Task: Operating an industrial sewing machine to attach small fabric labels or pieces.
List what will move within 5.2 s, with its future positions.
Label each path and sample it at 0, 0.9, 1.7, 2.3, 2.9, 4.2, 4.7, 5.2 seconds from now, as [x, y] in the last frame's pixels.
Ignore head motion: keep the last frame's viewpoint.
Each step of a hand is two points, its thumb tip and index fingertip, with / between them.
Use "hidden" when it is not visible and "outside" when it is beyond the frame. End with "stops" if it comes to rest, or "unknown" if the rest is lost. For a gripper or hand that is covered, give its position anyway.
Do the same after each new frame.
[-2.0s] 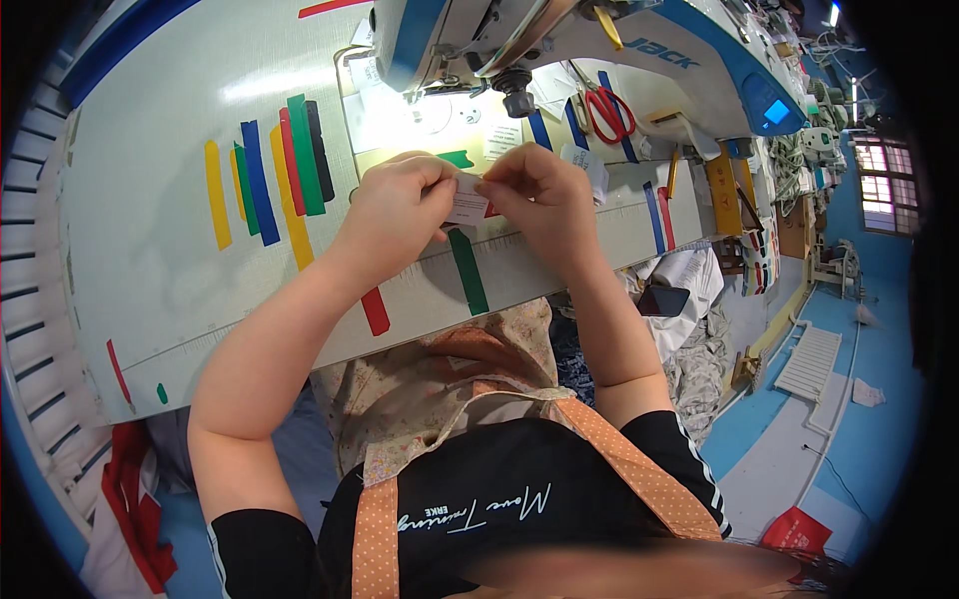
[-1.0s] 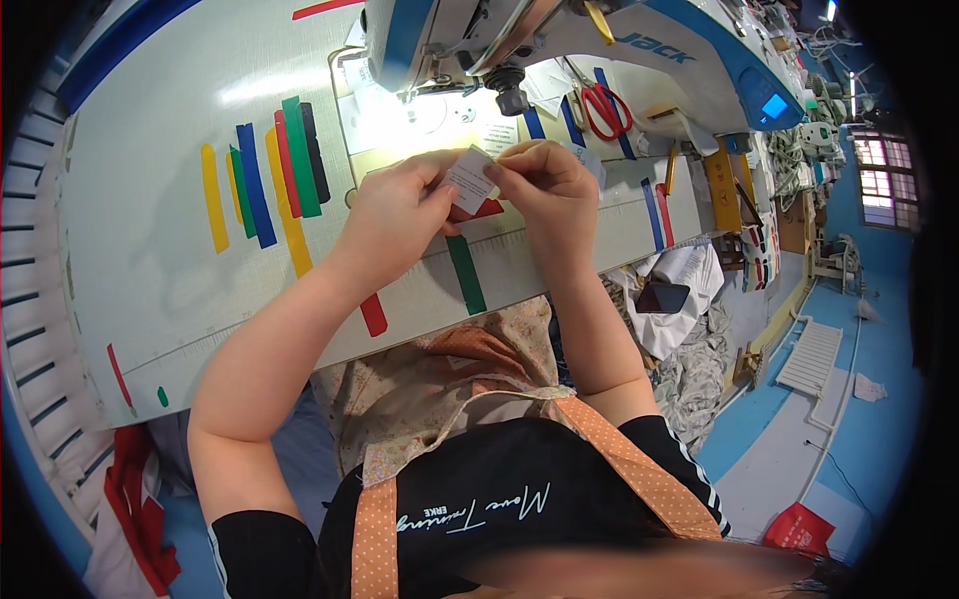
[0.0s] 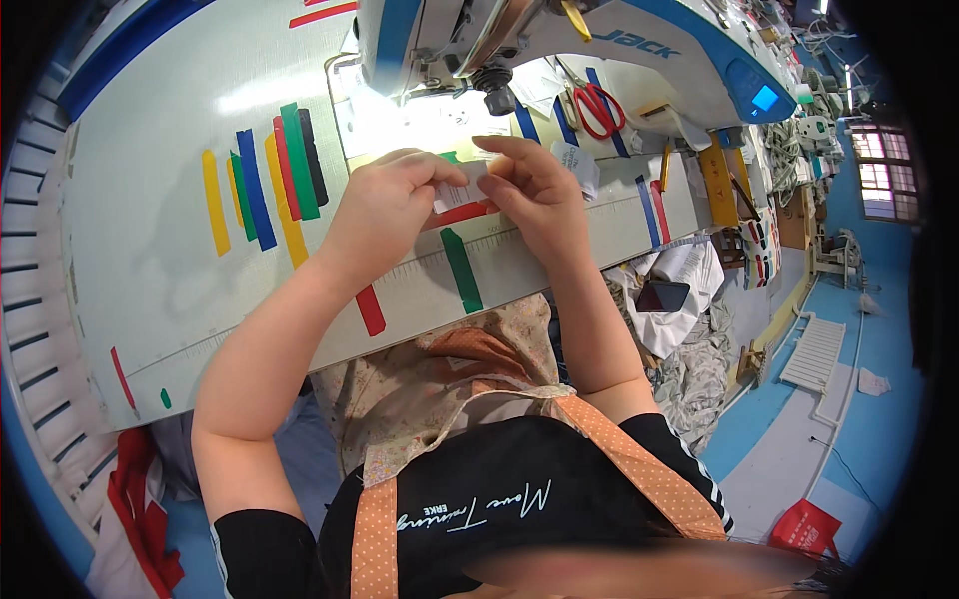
pale blue printed label: [575, 166] [575, 166] [575, 166] [575, 166] [575, 166] [567, 168] [519, 202] [465, 196]
right hand: [482, 183]/[477, 147] [494, 176]/[477, 156] [485, 187]/[490, 185] [482, 185]/[494, 181] [586, 175]/[593, 158] [582, 172]/[591, 166] [545, 203]/[553, 189] [485, 171]/[489, 165]

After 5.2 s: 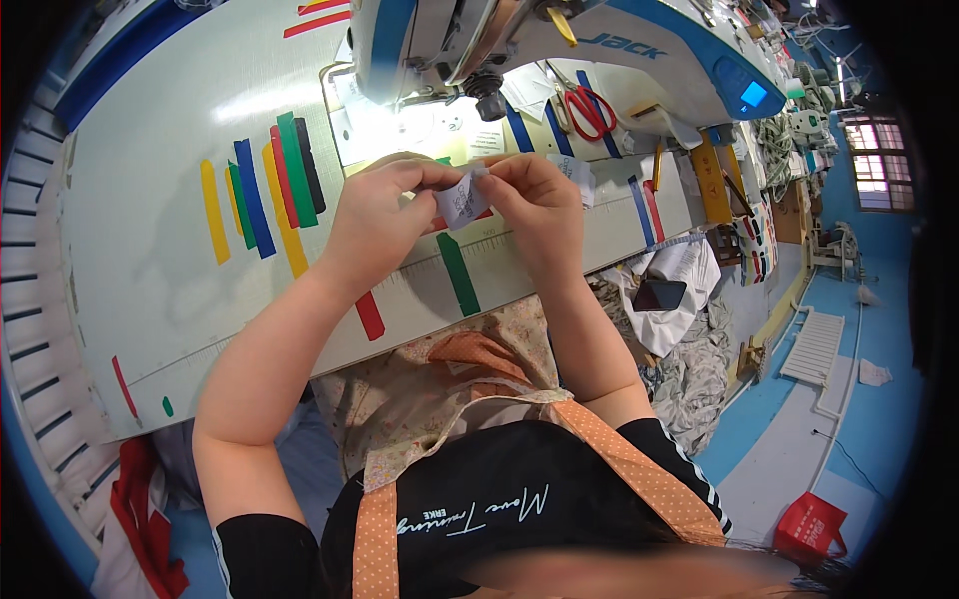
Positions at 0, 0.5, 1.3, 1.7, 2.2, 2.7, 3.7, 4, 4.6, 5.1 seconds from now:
white printed care labels: [454, 187] [460, 190] [456, 194] [416, 182] [399, 151] [400, 145] [398, 140] [395, 136] [386, 128] [388, 122]
pale blue printed label: [462, 201] [468, 195] [458, 196] [416, 182] [397, 150] [399, 142] [396, 137] [393, 134] [384, 125] [386, 120]
left hand: [424, 192]/[451, 179] [444, 193]/[447, 186] [433, 184]/[442, 179] [390, 181]/[403, 173] [373, 154]/[381, 152] [375, 145]/[383, 140] [372, 144]/[378, 137] [371, 141]/[377, 136] [362, 131]/[363, 127] [362, 133]/[364, 128]
right hand: [481, 176]/[485, 170] [482, 177]/[490, 177] [477, 180]/[489, 177] [459, 188]/[453, 165] [431, 186]/[416, 154] [432, 180]/[419, 147] [439, 176]/[436, 141] [453, 120]/[469, 87] [449, 119]/[462, 90] [474, 116]/[484, 102]

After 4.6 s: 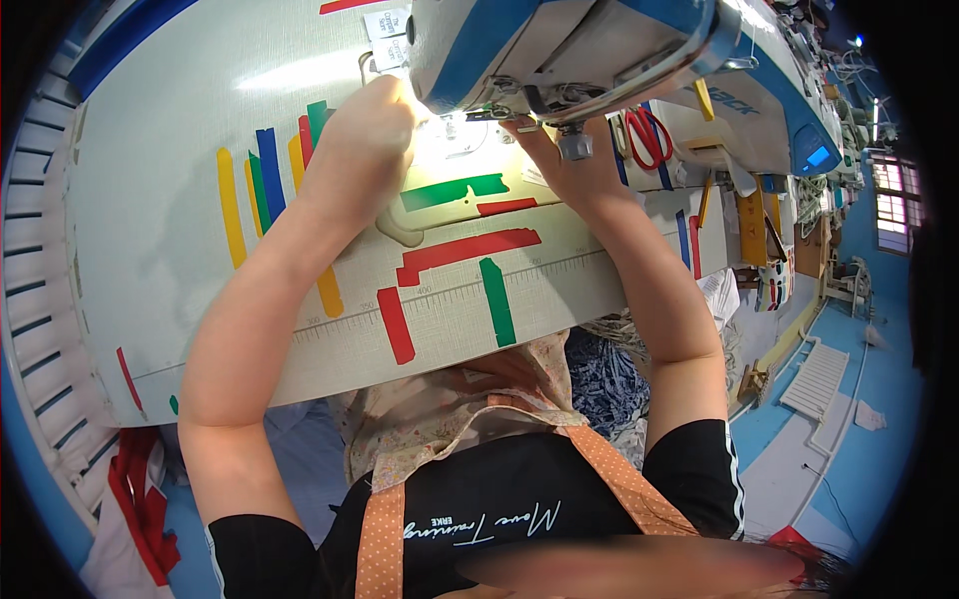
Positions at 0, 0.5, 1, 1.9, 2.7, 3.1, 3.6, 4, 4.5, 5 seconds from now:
small white text label: hidden hidden [540, 164] [535, 163] [518, 183] [539, 192] [539, 197] [528, 193] [526, 213] [528, 214]
long white care label: hidden hidden [590, 109] [590, 109] [591, 105] [552, 175] [554, 189] [599, 250] [537, 224] [534, 220]
left hand: [404, 129]/[405, 125] [403, 132]/[407, 127] [394, 121]/[393, 116] [516, 179]/[505, 163] [509, 183]/[498, 179] [526, 206]/[519, 197] [518, 203]/[514, 192] [514, 190]/[511, 184] [521, 206]/[523, 202] [526, 206]/[520, 205]
right hand: [502, 127]/[518, 95] [527, 125]/[540, 111] [675, 534]/[603, 548] [560, 179]/[564, 158] [593, 117]/[598, 116] [571, 194]/[580, 169] [578, 213]/[573, 196] [632, 232]/[633, 227] [565, 214]/[572, 215] [564, 211]/[571, 215]

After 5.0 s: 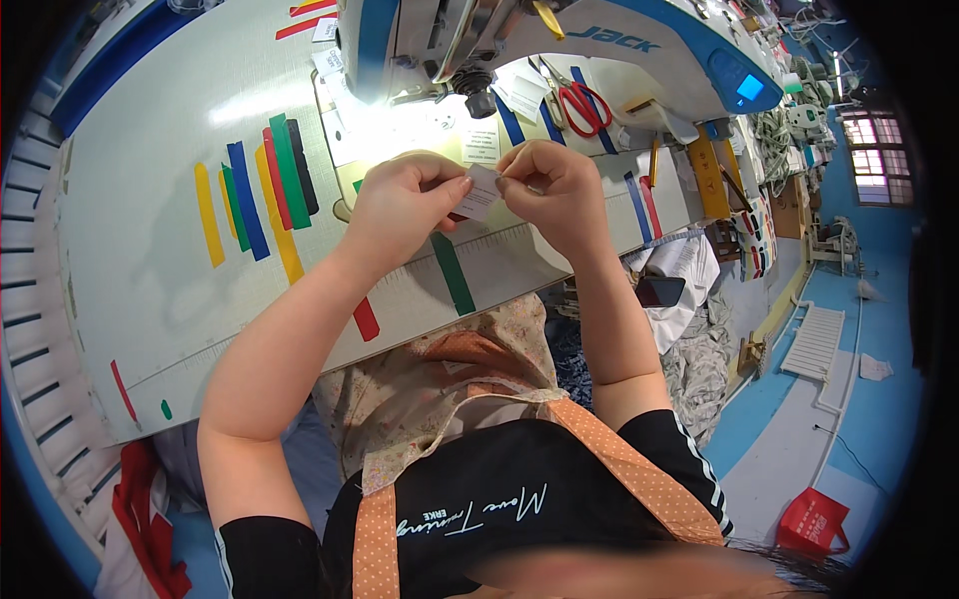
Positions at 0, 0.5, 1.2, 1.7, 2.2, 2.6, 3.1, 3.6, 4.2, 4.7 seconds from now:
small white text label: [475, 193] [474, 195] [469, 198] [472, 175] [457, 170] [462, 174] hidden hidden hidden hidden
long white care label: [477, 193] [476, 195] [468, 198] [473, 174] [460, 170] [466, 174] hidden hidden hidden hidden
pale blue printed label: [559, 176] [559, 176] [559, 176] [559, 176] [559, 176] [559, 176] [571, 164] [603, 167] hidden hidden
left hand: [467, 181]/[464, 184] [466, 183]/[463, 187] [460, 176]/[452, 176] [463, 166]/[456, 171] [438, 165]/[435, 162] [445, 170]/[441, 166] [465, 144]/[460, 148] [471, 155]/[462, 155] [469, 154]/[462, 154] [462, 144]/[454, 144]
right hand: [506, 183]/[512, 185] [499, 187]/[506, 188] [486, 188]/[494, 182] [497, 178]/[496, 167] [633, 434]/[573, 433] [583, 185]/[589, 174] [586, 174]/[592, 161] [617, 175]/[624, 167] [507, 479]/[511, 474] [511, 495]/[511, 489]

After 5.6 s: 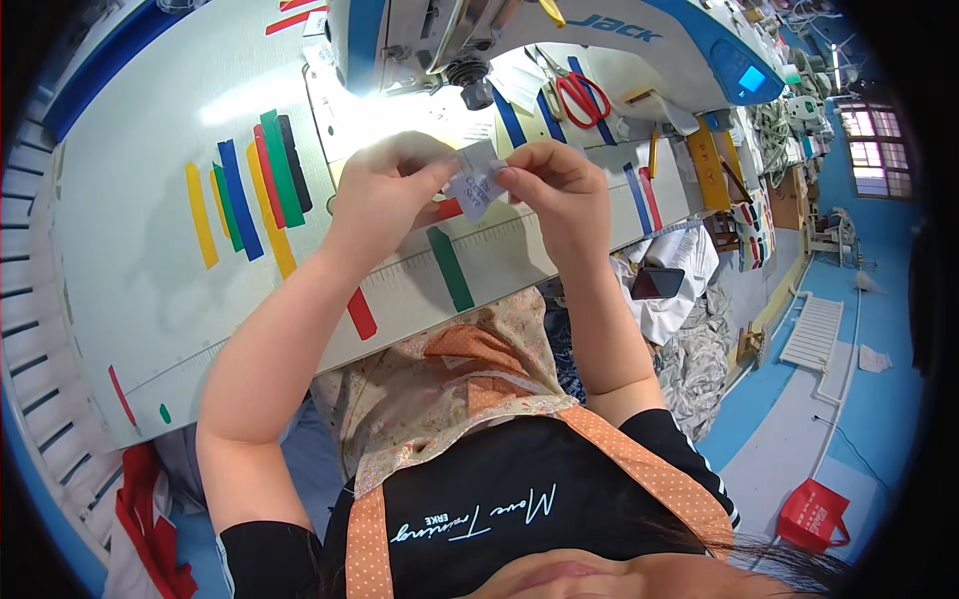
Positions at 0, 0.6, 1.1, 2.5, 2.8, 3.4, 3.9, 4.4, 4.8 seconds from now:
small white text label: [475, 160] [469, 164] [469, 168] [399, 162] [387, 143] [383, 134] [383, 131] stops
long white care label: [475, 160] [469, 164] [469, 168] [399, 162] [387, 143] [383, 134] [383, 131] stops
pale blue printed label: [475, 190] [473, 174] [472, 172] [399, 162] [387, 144] [384, 135] [383, 132] stops
left hand: [447, 164]/[451, 160] [451, 163]/[455, 162] [459, 171]/[457, 156] [375, 156]/[386, 147] [364, 142]/[372, 141] [360, 136]/[367, 132] [358, 133]/[363, 128] [353, 131]/[362, 119] [349, 127]/[362, 110]
right hand: [500, 175]/[504, 167] [488, 160]/[494, 156] unknown

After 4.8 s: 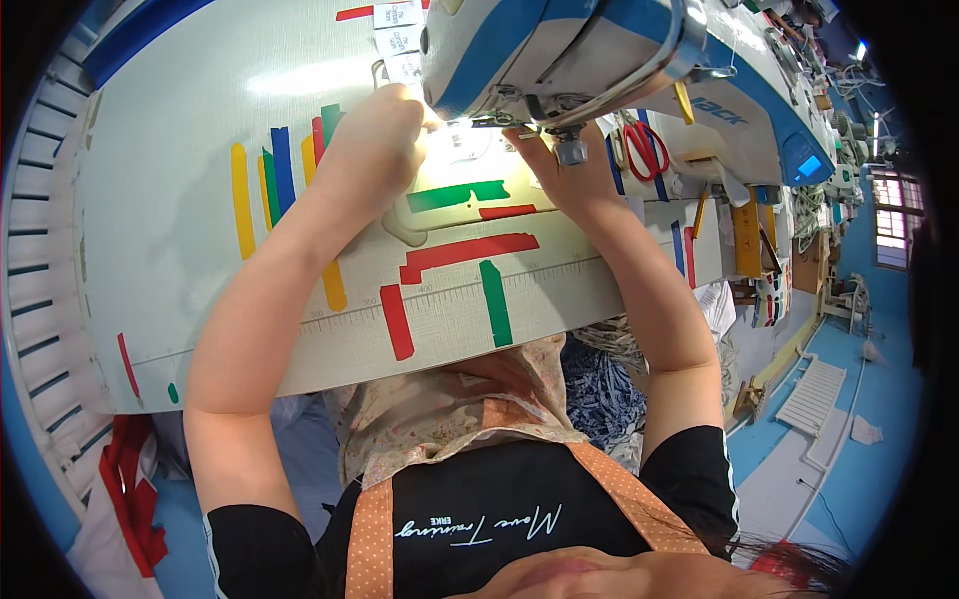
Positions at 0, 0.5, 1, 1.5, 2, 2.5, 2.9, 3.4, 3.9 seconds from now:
small white text label: hidden hidden hidden [541, 167] [541, 167] [543, 169] [544, 172] [532, 187] [531, 185]
long white care label: hidden hidden hidden [590, 124] [590, 124] [591, 122] [592, 120] [593, 118] [598, 219]
left hand: [411, 136]/[426, 121] [402, 123]/[420, 115] [410, 119]/[415, 120] [395, 151]/[399, 150] [509, 210]/[515, 199] [501, 191]/[503, 178] [515, 190]/[512, 177] [521, 193]/[510, 185] [514, 184]/[513, 180]
right hand: [503, 136]/[516, 108] [507, 134]/[522, 115] [547, 161]/[554, 136] [658, 500]/[587, 501] [640, 195]/[644, 183] [557, 170]/[561, 154] [562, 177]/[565, 161] [610, 123]/[617, 110] [614, 194]/[615, 185]

